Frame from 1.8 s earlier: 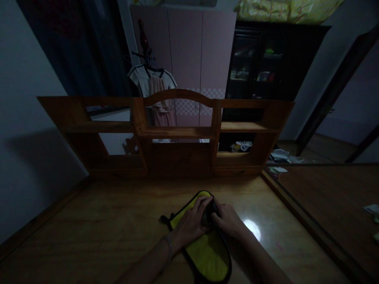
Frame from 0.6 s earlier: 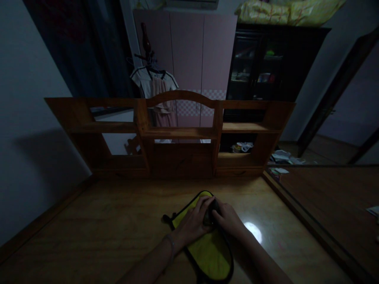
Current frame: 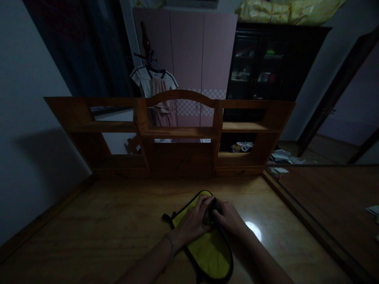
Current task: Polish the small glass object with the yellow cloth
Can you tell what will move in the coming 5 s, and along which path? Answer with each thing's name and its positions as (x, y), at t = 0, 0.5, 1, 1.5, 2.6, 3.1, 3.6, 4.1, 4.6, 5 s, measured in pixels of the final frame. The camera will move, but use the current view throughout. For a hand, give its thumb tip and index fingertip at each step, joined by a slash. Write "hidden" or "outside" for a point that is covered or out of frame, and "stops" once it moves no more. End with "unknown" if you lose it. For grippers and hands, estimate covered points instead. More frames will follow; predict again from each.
yellow cloth with dark trim: (205, 244) (205, 243) (205, 242) (206, 243) (206, 244) (205, 242) (205, 241) (206, 239) (208, 237) (209, 237)
right hand: (215, 211)/(212, 207) (215, 209)/(213, 207) (215, 207)/(211, 203) (216, 212)/(211, 205) (216, 210)/(212, 206) (216, 209)/(212, 206) (214, 207)/(210, 201) (214, 209)/(210, 199) (217, 204)/(213, 201) (217, 206)/(212, 202)

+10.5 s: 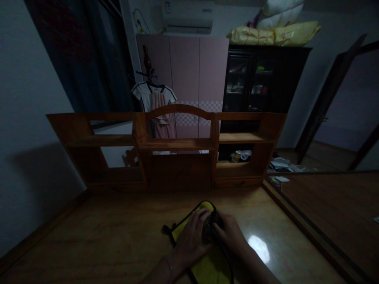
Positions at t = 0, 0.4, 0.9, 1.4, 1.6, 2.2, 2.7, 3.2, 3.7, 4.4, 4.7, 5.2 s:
right hand: (215, 224)/(212, 220) (215, 225)/(211, 221) (214, 228)/(208, 218) (214, 224)/(210, 211) (214, 223)/(209, 215) (214, 221)/(210, 217) (215, 221)/(211, 219) (215, 221)/(211, 218) (216, 222)/(212, 216) (214, 223)/(209, 219) stops

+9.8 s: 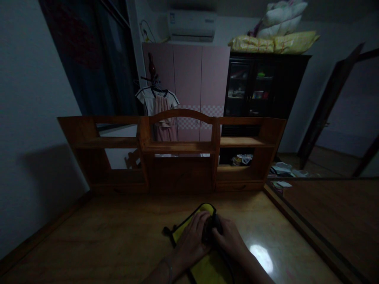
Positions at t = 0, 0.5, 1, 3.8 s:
yellow cloth with dark trim: (209, 260) (209, 260) (209, 260) (189, 226)

